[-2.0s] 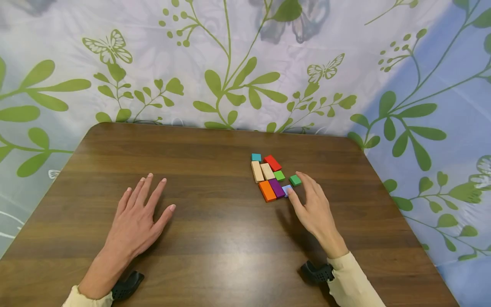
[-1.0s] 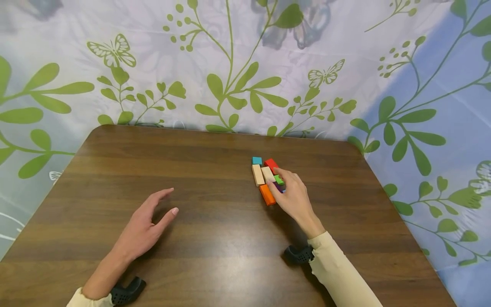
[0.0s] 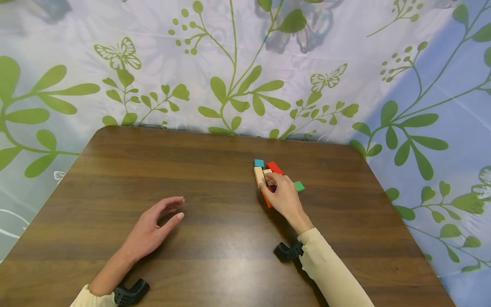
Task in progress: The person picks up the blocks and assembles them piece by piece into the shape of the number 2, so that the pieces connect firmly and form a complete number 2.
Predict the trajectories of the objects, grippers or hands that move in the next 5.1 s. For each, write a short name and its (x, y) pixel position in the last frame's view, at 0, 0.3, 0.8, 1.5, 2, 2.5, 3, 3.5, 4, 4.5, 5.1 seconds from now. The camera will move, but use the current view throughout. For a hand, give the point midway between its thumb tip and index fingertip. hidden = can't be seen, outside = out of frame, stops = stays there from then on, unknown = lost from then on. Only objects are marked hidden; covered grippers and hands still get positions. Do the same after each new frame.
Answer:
long natural wooden block: (259, 177) (259, 176) (258, 177) (254, 177) (254, 177) (252, 179) (247, 186) (239, 201) (232, 215) (229, 223) (226, 232)
left hand: (185, 207) (186, 209) (187, 210) (189, 213) (190, 214) (190, 214) (190, 215) (193, 216) (201, 220) (216, 227) (222, 234)
right hand: (265, 181) (264, 181) (262, 184) (262, 187) (263, 182) (263, 184) (258, 191) (251, 206) (243, 219) (239, 226) (237, 235)

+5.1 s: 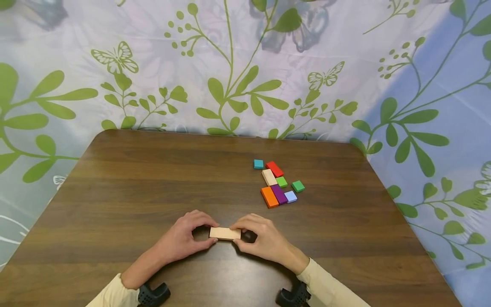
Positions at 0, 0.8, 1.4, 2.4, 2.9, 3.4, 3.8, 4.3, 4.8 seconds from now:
right hand: (236, 236) (235, 238) (238, 231) (266, 204) (273, 199) (274, 201) (272, 201) stops

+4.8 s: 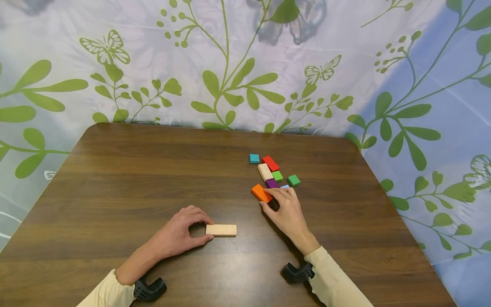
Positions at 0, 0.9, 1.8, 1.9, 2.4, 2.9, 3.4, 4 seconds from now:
orange rectangular block: (262, 194) (259, 198) (251, 212) (251, 214) (251, 218) (250, 223) (249, 228) (248, 230)
right hand: (266, 197) (264, 200) (257, 215) (257, 216) (257, 220) (256, 225) (255, 230) (253, 233)

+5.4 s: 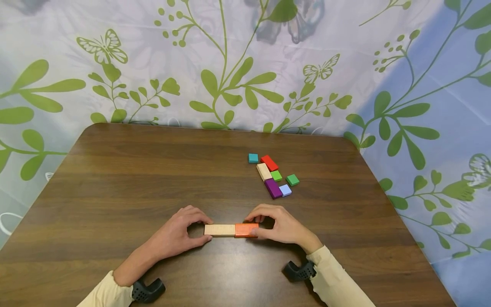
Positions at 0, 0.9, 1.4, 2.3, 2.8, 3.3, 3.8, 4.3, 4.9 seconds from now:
purple rectangular block: (273, 188) (273, 188) (272, 187) (272, 187) (272, 187) (266, 188) (257, 188) (245, 195) (236, 201)
right hand: (252, 228) (273, 190) (276, 187) (274, 188) (274, 187) (267, 187) (258, 188) (245, 196) (237, 203)

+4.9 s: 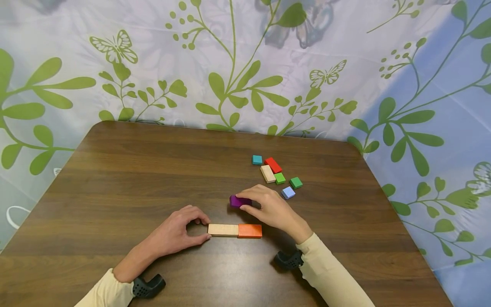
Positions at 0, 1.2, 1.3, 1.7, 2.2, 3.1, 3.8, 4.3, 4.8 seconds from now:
purple rectangular block: (241, 202) (227, 213) stops
right hand: (241, 204) (229, 215) (229, 215) (226, 216) (225, 217) (227, 214) (241, 194) (250, 184) (259, 176)

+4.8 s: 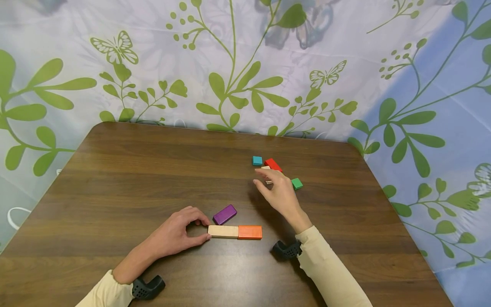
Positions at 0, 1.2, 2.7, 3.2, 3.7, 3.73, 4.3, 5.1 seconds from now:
short natural wooden block: (267, 173) (267, 174) (263, 175) (262, 174) (260, 175) (259, 176) (252, 183) (245, 196)
right hand: (259, 176) (272, 175) (271, 177) (269, 176) (266, 177) (266, 177) (259, 184) (253, 195)

